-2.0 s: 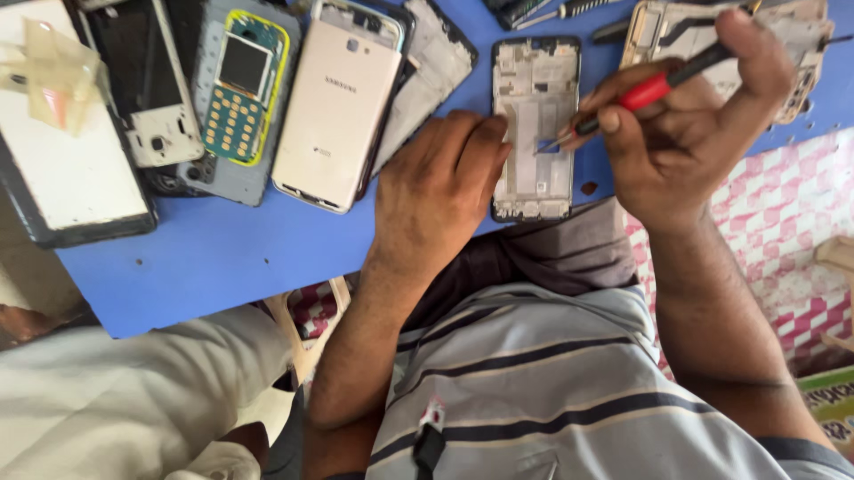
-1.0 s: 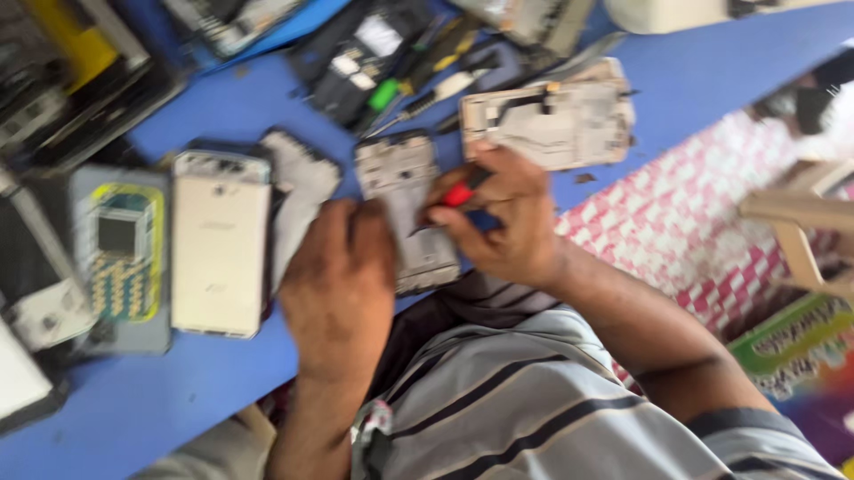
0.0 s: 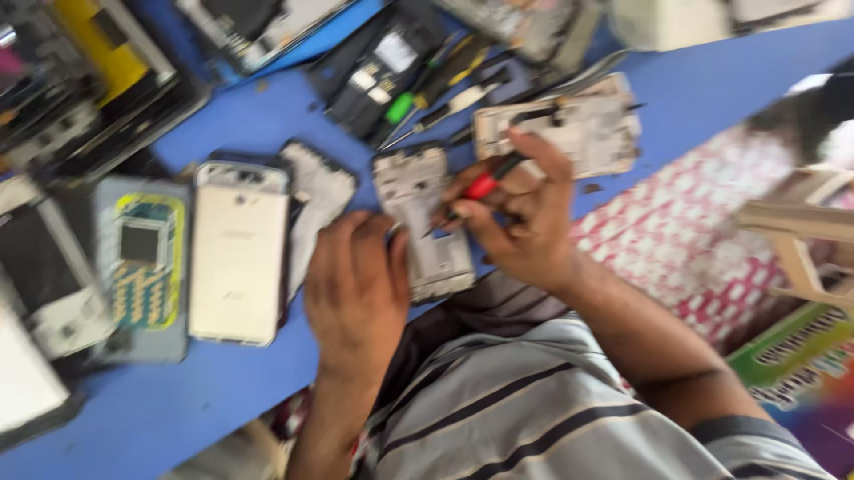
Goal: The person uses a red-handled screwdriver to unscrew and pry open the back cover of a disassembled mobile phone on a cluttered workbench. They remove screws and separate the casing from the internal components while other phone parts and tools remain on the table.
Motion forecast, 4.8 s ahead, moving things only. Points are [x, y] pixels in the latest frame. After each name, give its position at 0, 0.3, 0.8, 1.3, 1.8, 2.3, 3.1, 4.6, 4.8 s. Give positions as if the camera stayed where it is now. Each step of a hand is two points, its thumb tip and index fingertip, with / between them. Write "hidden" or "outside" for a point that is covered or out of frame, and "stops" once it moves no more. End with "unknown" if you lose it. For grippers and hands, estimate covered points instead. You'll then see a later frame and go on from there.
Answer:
red and black screwdriver: [482, 185] [509, 175] [478, 166] [466, 183] [464, 184] [463, 179] [461, 177] [474, 176] [479, 178]
grey phone midframe with black rim: [424, 224] [452, 223] [440, 227] [444, 217] stops
left hand: [403, 233]/[386, 221] [449, 251]/[413, 220] [473, 314]/[405, 219] [470, 309]/[403, 206] [468, 300]/[398, 200] [468, 302]/[393, 198] [467, 305]/[389, 197] stops
right hand: [464, 206]/[519, 133] [489, 198]/[544, 122] [454, 189]/[508, 120] [445, 204]/[488, 142] [437, 205]/[468, 159] [438, 199]/[468, 155] [434, 195]/[465, 141] [442, 194]/[497, 142] [442, 193]/[493, 154]

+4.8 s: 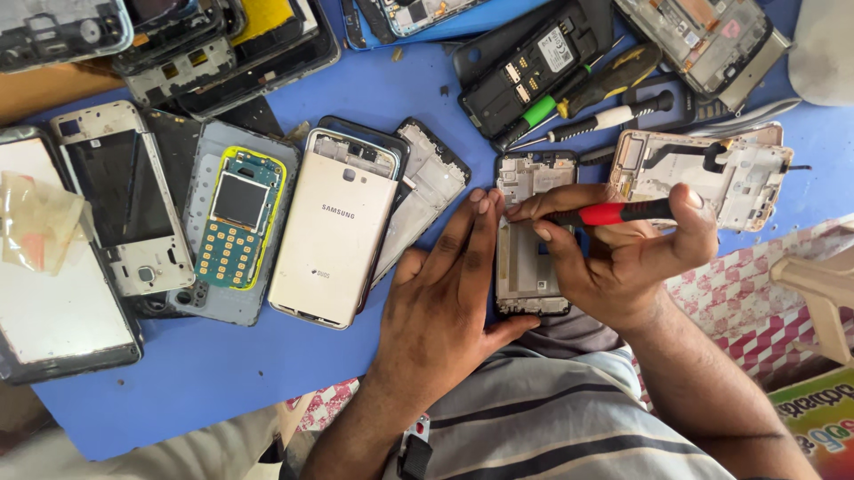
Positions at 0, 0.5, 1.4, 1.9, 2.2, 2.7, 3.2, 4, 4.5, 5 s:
right hand: [541, 213]/[643, 197] [535, 217]/[637, 188] [536, 216]/[628, 175] [538, 208]/[653, 156] [538, 211]/[642, 168] [539, 213]/[640, 168] [539, 211]/[652, 164] [535, 213]/[626, 174] [535, 212]/[624, 173] [543, 211]/[663, 163]

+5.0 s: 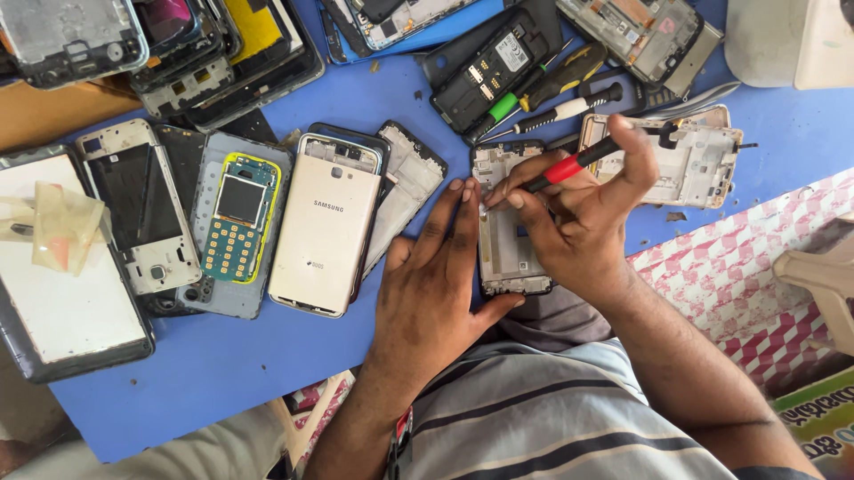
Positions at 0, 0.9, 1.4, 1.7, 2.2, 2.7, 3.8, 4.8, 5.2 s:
red and black screwdriver: [563, 169] [552, 178] [551, 178] [549, 177] [548, 178] [548, 178] [560, 198] [556, 173] [556, 182]
right hand: [513, 190]/[602, 128] [508, 192]/[575, 145] [507, 191]/[570, 144] [507, 191]/[570, 144] [506, 192]/[567, 146] [508, 197]/[573, 142] [517, 212]/[594, 171] [509, 194]/[587, 132] [501, 205]/[541, 153]

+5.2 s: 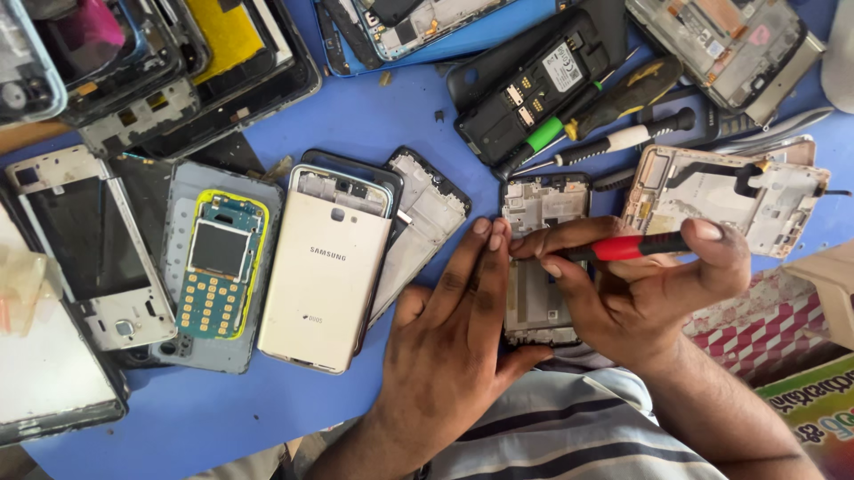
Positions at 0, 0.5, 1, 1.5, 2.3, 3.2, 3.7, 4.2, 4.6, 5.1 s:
red and black screwdriver: [618, 248] [616, 245] [614, 248] [616, 243] [637, 248] [631, 267] [624, 262] [637, 255] [680, 261] [669, 267]
grey phone midframe with black rim: [544, 260] [545, 257] [545, 258] [547, 256] [570, 281] [570, 315] [565, 304] [559, 292] [567, 307] [559, 344]
left hand: [549, 359]/[499, 242] [549, 353]/[500, 240] [549, 355]/[495, 237] [547, 354]/[495, 238] [560, 379]/[504, 252] [554, 395]/[519, 290] [555, 393]/[510, 270] [548, 385]/[505, 257] [542, 350]/[529, 290] [529, 350]/[523, 338]
right hand: [542, 259]/[604, 213] [551, 247]/[569, 239] [547, 250]/[569, 239] [537, 248]/[619, 210] [567, 257]/[694, 218] [561, 278]/[703, 239] [557, 267]/[677, 236] [561, 264]/[713, 228] [594, 263]/[805, 241] [598, 274]/[779, 234]

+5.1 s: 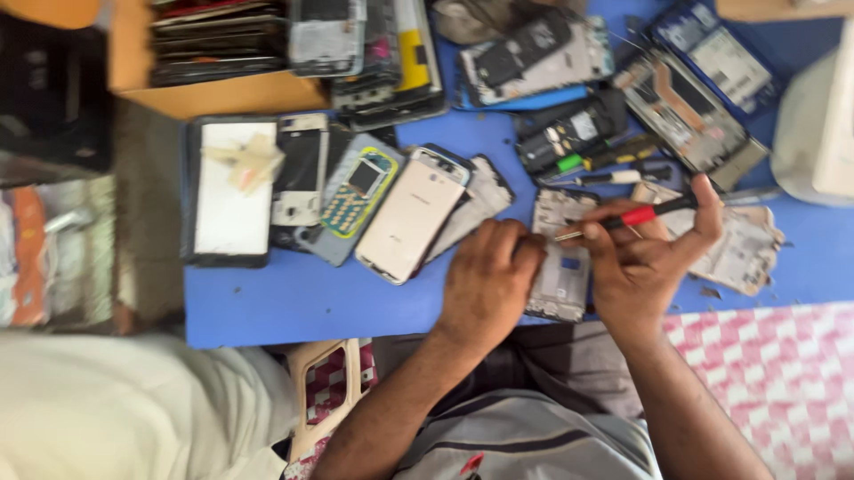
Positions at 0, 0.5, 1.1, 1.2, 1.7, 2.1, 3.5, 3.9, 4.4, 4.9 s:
red and black screwdriver: [638, 216] [644, 262] [587, 235] [574, 234] stops
left hand: [540, 260]/[537, 246] [523, 261]/[519, 252] [527, 244]/[519, 243] [523, 244]/[518, 245] [527, 240]/[517, 240] [527, 246]/[521, 243] [523, 244]/[517, 241] [536, 266]/[527, 238] [533, 241]/[522, 239] [535, 249]/[524, 249]
right hand: [594, 224]/[699, 191] [675, 347]/[639, 246] [569, 223]/[556, 209] [555, 227]/[541, 208] [546, 218]/[544, 200] [547, 218]/[547, 197] [556, 224]/[550, 196] [554, 224]/[550, 196] [555, 229]/[549, 195] [559, 220]/[550, 192]

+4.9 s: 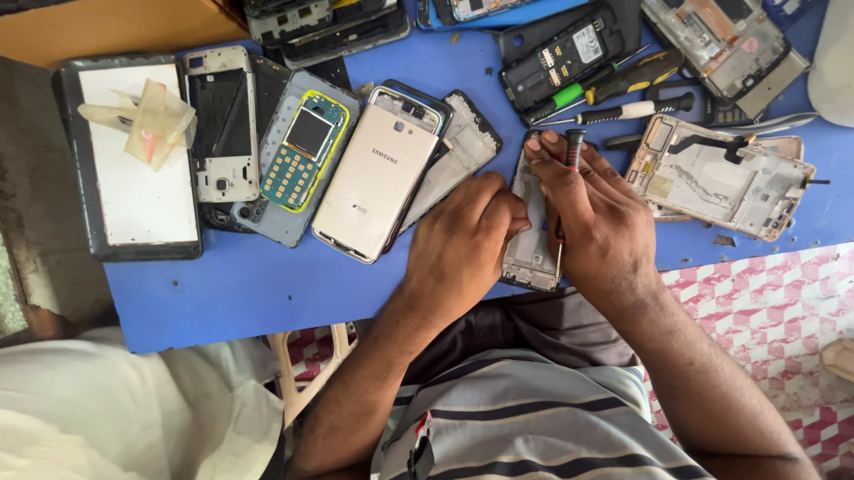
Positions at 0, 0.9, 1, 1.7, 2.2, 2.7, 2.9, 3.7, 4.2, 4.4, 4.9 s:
red and black screwdriver: [566, 200] [568, 188] [568, 186] [569, 194] [557, 206] [587, 239] [592, 313] [627, 388] [693, 233] outside [851, 349]
left hand: [524, 220]/[511, 222] [515, 259]/[503, 255] [517, 265]/[505, 261] [482, 313]/[474, 304] [433, 298]/[429, 286] [432, 304]/[412, 297] [452, 317]/[463, 306] [499, 359]/[500, 322] [463, 304]/[470, 283] [470, 298]/[471, 276] [468, 292]/[467, 269]
right hand: [551, 185]/[540, 152] [552, 176]/[541, 140] [552, 173]/[540, 139] [557, 171]/[539, 143] [547, 184]/[524, 168] [556, 212]/[553, 206] [521, 309]/[546, 291] [573, 395]/[590, 373] [686, 219]/[684, 207] outside [818, 333]/[838, 278]

